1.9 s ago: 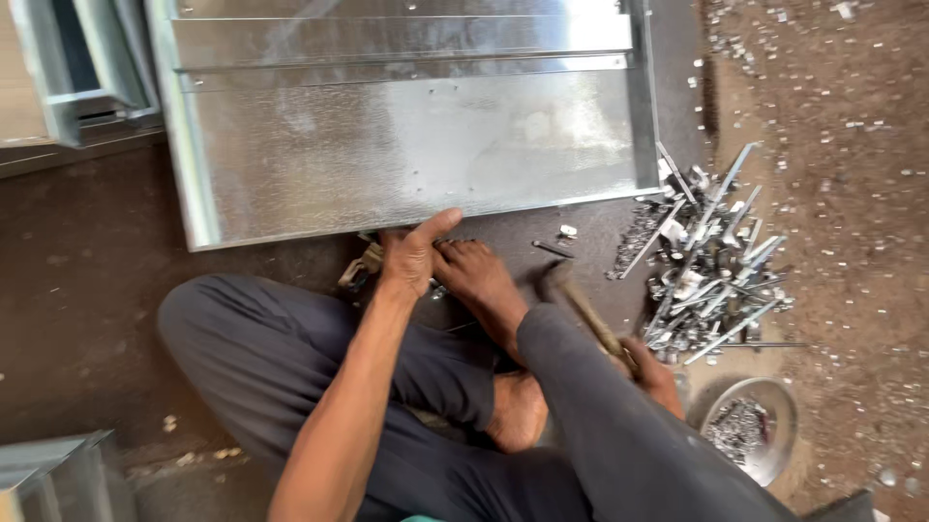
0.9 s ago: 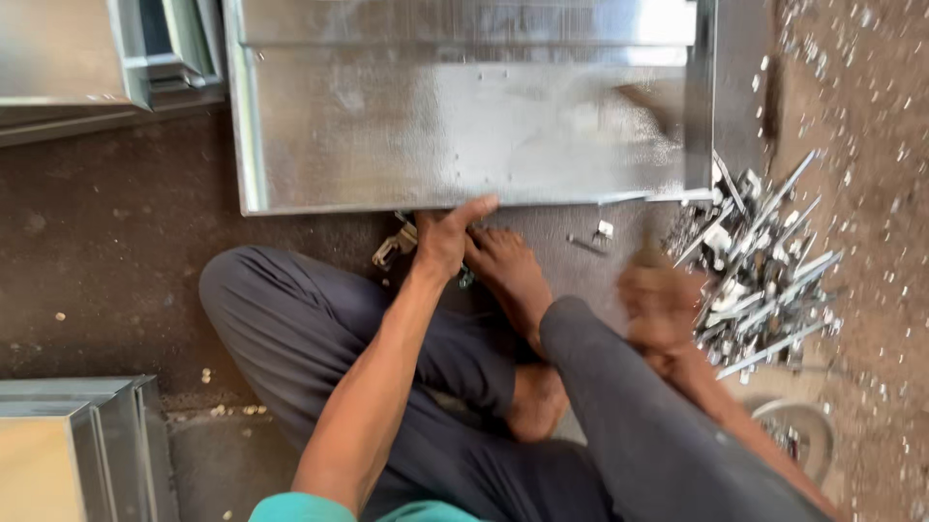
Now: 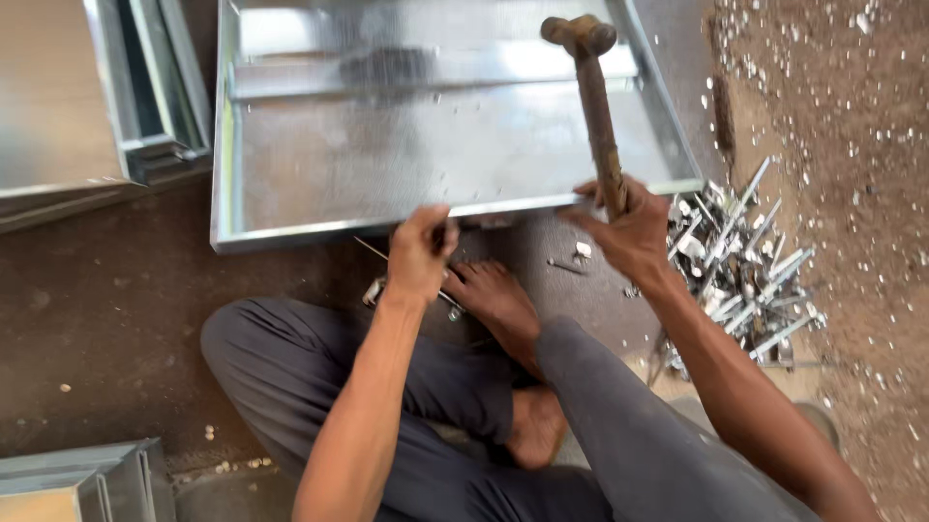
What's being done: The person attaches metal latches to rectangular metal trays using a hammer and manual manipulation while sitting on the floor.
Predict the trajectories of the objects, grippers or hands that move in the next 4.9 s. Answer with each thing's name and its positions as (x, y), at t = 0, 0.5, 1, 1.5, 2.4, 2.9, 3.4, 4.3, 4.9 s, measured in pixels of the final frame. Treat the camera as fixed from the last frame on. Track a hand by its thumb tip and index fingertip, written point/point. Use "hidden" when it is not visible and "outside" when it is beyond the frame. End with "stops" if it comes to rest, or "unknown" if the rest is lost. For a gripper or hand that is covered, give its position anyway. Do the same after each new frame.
rectangular metal tray: (443, 87) (467, 93) (485, 92) (496, 99) stops
wooden-handled hammer: (599, 116) (630, 135) (572, 224) (569, 231) (645, 295) (653, 296) stops
left hand: (440, 213)/(442, 222) (494, 203)/(490, 215) (486, 214)/(464, 194) (493, 221)/(474, 203) (490, 216)/(467, 213) (597, 239)/(604, 230) (571, 252)/(566, 230) (569, 244)/(568, 242) (561, 253)/(563, 250)
right hand: (562, 211)/(593, 203) (596, 202)/(611, 204) (595, 291)/(596, 304) (540, 290)/(547, 279) (645, 340)/(648, 351) (670, 327)/(677, 326) (656, 231)/(653, 225) (588, 252)/(587, 242) (631, 232)/(630, 221)

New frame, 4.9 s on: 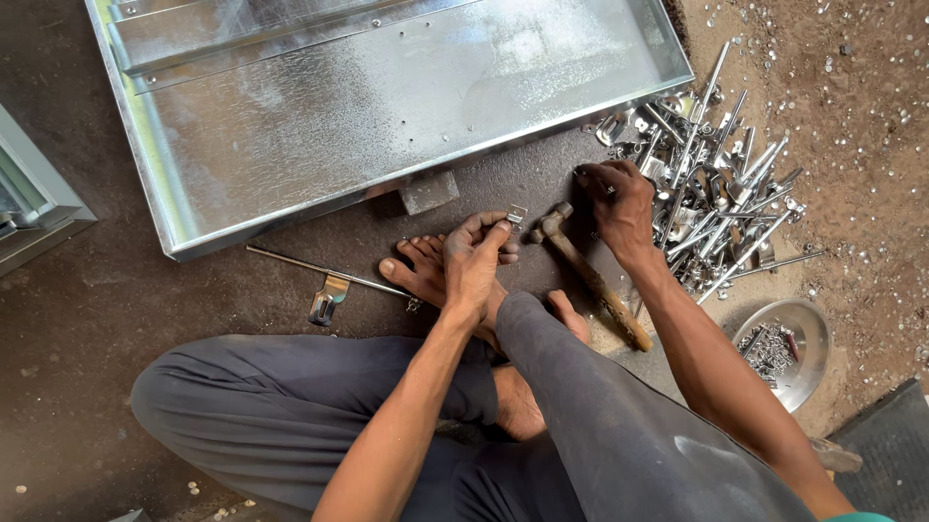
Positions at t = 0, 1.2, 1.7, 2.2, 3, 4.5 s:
rectangular metal tray: (374, 61) (408, 29) outside outside (394, 35) (405, 82)
small metal latch bracket: (515, 216) (475, 206) outside outside hidden hidden
left hand: (505, 224)/(508, 218) (406, 173)/(420, 159) unknown
right hand: (584, 178)/(582, 166) (501, 207)/(495, 185) outside (367, 7)/outside (480, 158)/(467, 161) (621, 327)/(634, 309)

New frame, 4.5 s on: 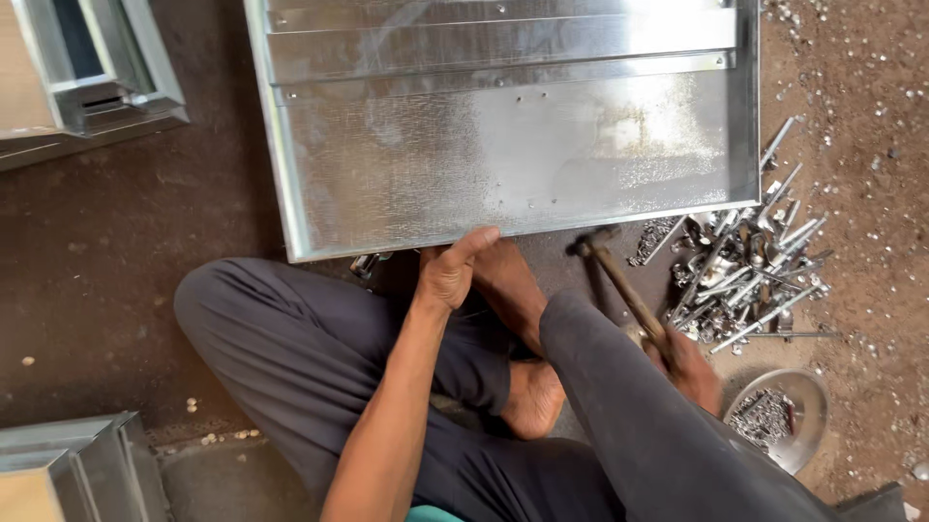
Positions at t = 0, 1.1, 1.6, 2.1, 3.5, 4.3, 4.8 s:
rectangular metal tray: (508, 80) (505, 78) (513, 69) (539, 83) (501, 22) (506, 37) (504, 20)
wooden-handled hammer: (631, 300) (753, 321) (575, 260) hidden (587, 253) (567, 189) (811, 291)
left hand: (487, 239)/(474, 208) (484, 236)/(471, 210) (482, 234)/(471, 200) (516, 210)/(513, 193) (340, 112)/(298, 126) (359, 146)/(316, 146) (360, 156)/(311, 162)
right hand: (642, 357)/(655, 343) (623, 310)/(633, 321) (592, 317)/(596, 315) (561, 247)/(564, 218) (600, 302)/(619, 289) (511, 244)/(518, 242) (481, 248)/(476, 223)

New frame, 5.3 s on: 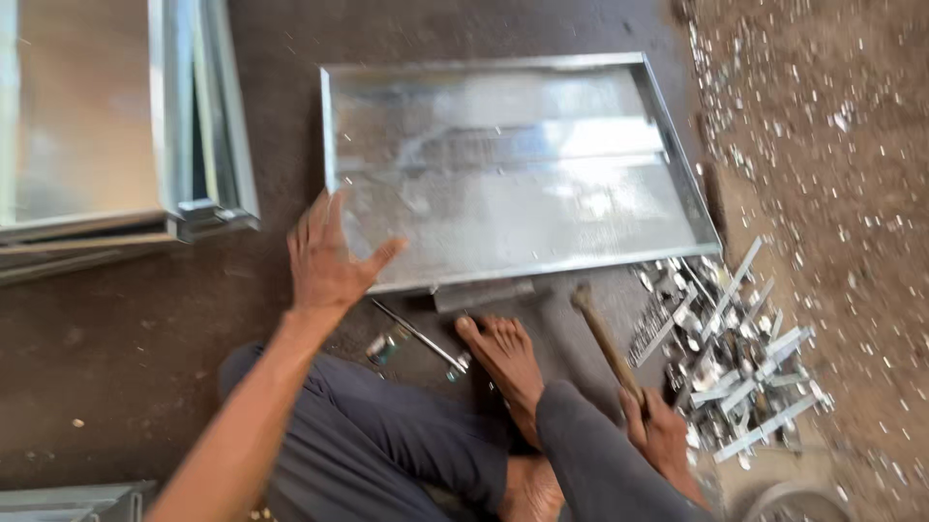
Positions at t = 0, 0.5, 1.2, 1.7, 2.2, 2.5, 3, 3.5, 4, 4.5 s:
rectangular metal tray: (505, 167) (511, 162) (523, 154) (529, 153) (526, 158) (523, 160) (543, 159) stops
wooden-handled hammer: (613, 355) (606, 310) (606, 310) (606, 310) (606, 310) (606, 310) (606, 310) (606, 310) hidden hidden
sliding bolt latch with hasp: (409, 334) (409, 334) (400, 312) (365, 287) (356, 293) (352, 313) (344, 307) (403, 269) (449, 276) (455, 270)
right hand: (619, 386)/(627, 386) (566, 337)/(570, 317) (579, 292)/(564, 290) (592, 281)/(587, 289) (586, 286)/(582, 295) (579, 289)/(568, 293) (619, 337)/(619, 344) (499, 290)/(502, 243) (544, 262)/(536, 241) (559, 268)/(570, 241)

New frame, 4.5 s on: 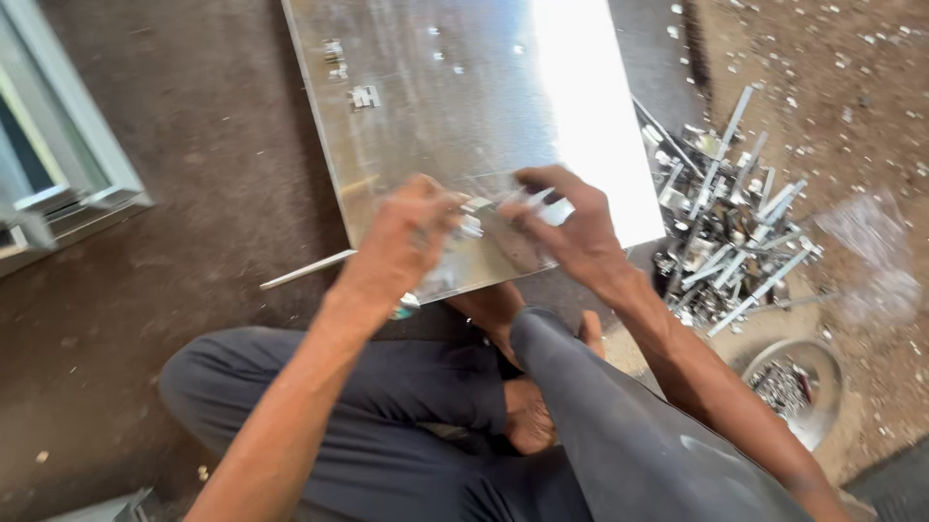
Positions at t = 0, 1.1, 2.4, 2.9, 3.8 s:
sliding bolt latch with hasp: (385, 244) (368, 268) (383, 140) (397, 132) (326, 157)
left hand: (448, 219)/(463, 195) (409, 239)/(413, 214) (473, 111)/(481, 105) (487, 118)/(493, 111) (382, 123)/(373, 102)
right hand: (516, 214)/(525, 176) (623, 228)/(637, 199) (669, 183)/(670, 168) (632, 144)/(631, 152) (549, 158)/(556, 166)

